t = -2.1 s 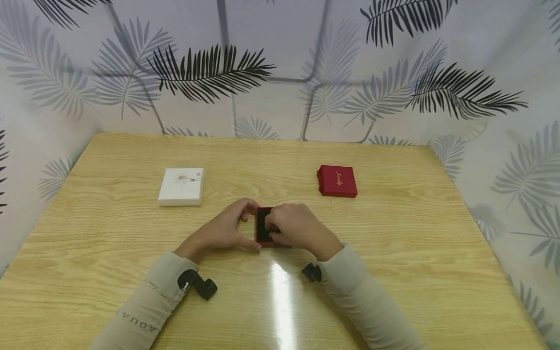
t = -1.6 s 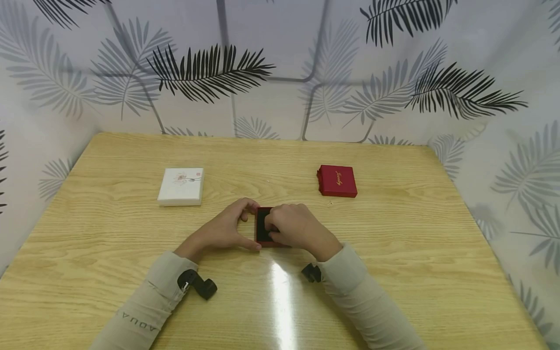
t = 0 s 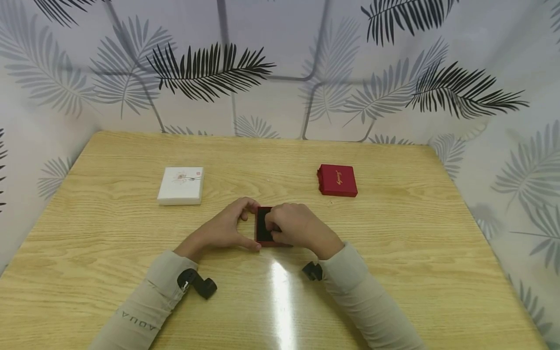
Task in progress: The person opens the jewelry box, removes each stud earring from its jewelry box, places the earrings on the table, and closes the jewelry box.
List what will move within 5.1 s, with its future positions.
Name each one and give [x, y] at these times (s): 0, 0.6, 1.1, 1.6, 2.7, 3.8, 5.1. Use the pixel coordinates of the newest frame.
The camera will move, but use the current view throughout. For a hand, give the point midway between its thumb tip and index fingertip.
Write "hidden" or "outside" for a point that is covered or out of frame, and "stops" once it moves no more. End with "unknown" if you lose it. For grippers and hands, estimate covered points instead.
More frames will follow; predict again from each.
small stud earring: hidden hidden hidden hidden [287, 216] [298, 210] [322, 194]
right hand: [277, 229] [277, 228] [277, 228] [278, 226] [290, 213] [299, 208] [323, 196]

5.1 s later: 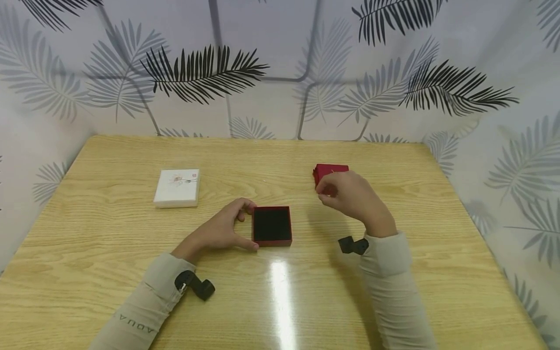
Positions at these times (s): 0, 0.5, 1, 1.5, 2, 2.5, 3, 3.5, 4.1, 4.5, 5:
small stud earring: [318, 193] [326, 193] [335, 194] [338, 194] [339, 196] [337, 198] stops
right hand: [319, 195] [326, 193] [334, 195] [338, 194] [339, 196] [336, 198] stops

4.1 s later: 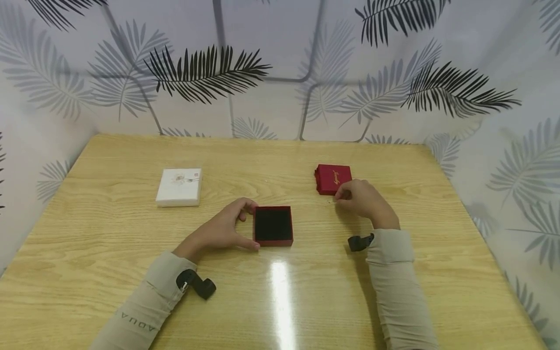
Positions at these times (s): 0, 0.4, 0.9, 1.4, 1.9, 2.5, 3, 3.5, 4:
right hand: [335, 200] [335, 200] [335, 200] [335, 201] [336, 200] [337, 193] [334, 185] [336, 175] [333, 174]

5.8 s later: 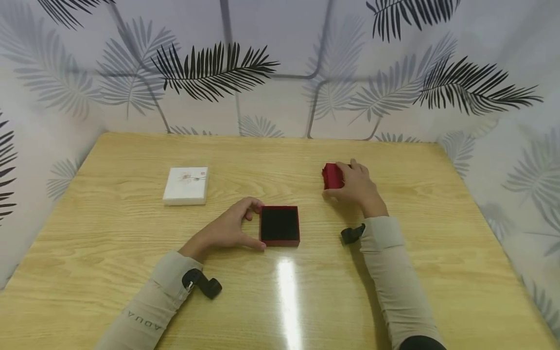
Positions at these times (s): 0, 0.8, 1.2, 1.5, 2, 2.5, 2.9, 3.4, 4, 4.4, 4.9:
red jewelry box lid with gold lettering: [339, 176] [338, 176] [339, 176] [339, 175] [330, 179] [321, 189] [311, 194] [294, 204] [283, 212] [280, 216] [277, 219]
right hand: [328, 177] [328, 177] [328, 176] [327, 175] [318, 180] [308, 189] [300, 194] [290, 203] [281, 211] [277, 213] [274, 216]

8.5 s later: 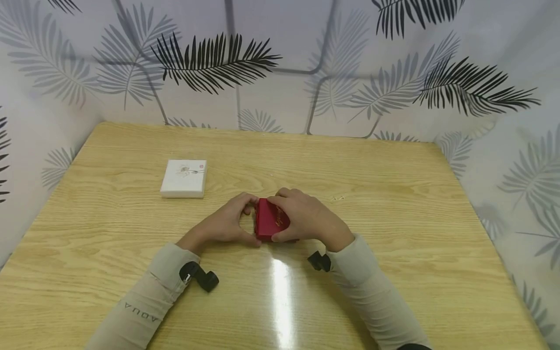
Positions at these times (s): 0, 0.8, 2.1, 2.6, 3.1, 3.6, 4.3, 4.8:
right hand: [271, 216] [271, 217] [271, 217] [271, 217] [271, 218] [271, 218] [288, 217] [284, 218]

